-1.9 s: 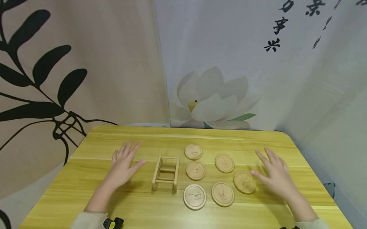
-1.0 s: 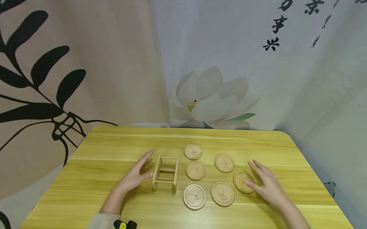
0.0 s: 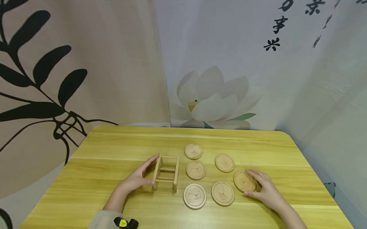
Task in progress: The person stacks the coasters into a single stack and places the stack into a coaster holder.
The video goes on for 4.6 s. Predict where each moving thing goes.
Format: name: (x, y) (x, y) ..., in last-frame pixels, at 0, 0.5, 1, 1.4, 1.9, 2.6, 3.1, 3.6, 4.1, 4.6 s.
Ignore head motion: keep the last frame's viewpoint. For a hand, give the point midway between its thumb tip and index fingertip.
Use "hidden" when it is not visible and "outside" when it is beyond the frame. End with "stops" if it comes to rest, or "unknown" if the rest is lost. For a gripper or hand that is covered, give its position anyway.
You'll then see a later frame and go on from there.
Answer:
round wooden coaster: (244, 182) (244, 182) (244, 182) (245, 182) (246, 181) (235, 185) (230, 189) (226, 192) stops
right hand: (241, 181) (240, 182) (239, 183) (240, 183) (241, 181) (231, 186) (225, 189) (222, 194) (219, 195) unknown

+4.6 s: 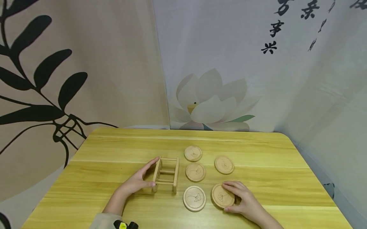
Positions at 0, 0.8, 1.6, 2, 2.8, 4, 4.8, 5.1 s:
round wooden coaster: (224, 165) (224, 165) (224, 165) (224, 165) (224, 165) (225, 165) (226, 169) (226, 174)

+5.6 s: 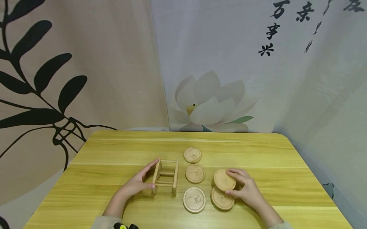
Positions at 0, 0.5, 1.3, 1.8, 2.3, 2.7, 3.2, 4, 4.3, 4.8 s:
round wooden coaster: (225, 180) (225, 186) (224, 196) (224, 198) (223, 198) (225, 195) stops
right hand: (222, 182) (222, 188) (221, 197) (221, 198) (220, 198) (218, 196) (207, 196) (191, 201) (187, 202) (187, 203)

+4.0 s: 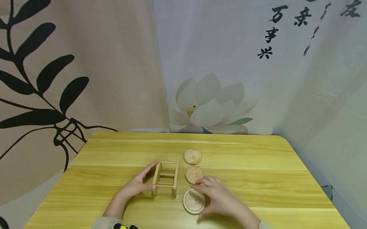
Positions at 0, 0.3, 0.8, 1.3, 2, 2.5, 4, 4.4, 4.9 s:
round wooden coaster: (194, 201) (194, 201) (194, 201) (194, 202) (194, 197) (202, 192) (227, 195) stops
right hand: (191, 202) (187, 203) (187, 204) (187, 203) (187, 198) (195, 194) (218, 195) stops

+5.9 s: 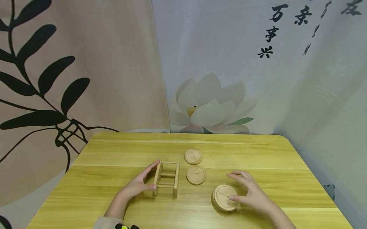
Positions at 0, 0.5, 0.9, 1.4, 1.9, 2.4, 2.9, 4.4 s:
right hand: (224, 186) (221, 176) (212, 170) (205, 167) (198, 168) (194, 172) (193, 175) (192, 176)

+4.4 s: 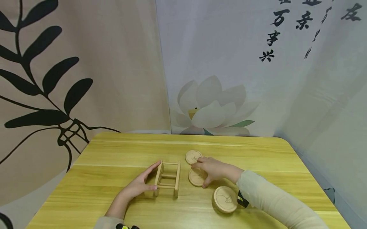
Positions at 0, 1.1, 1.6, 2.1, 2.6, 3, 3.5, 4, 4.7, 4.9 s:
round wooden coaster: (198, 176) (204, 169) (209, 169) (214, 171) (220, 177) (223, 184) (227, 191) (228, 197) stops
right hand: (193, 177) (200, 170) (205, 170) (209, 172) (215, 178) (218, 185) (221, 192) (222, 198) stops

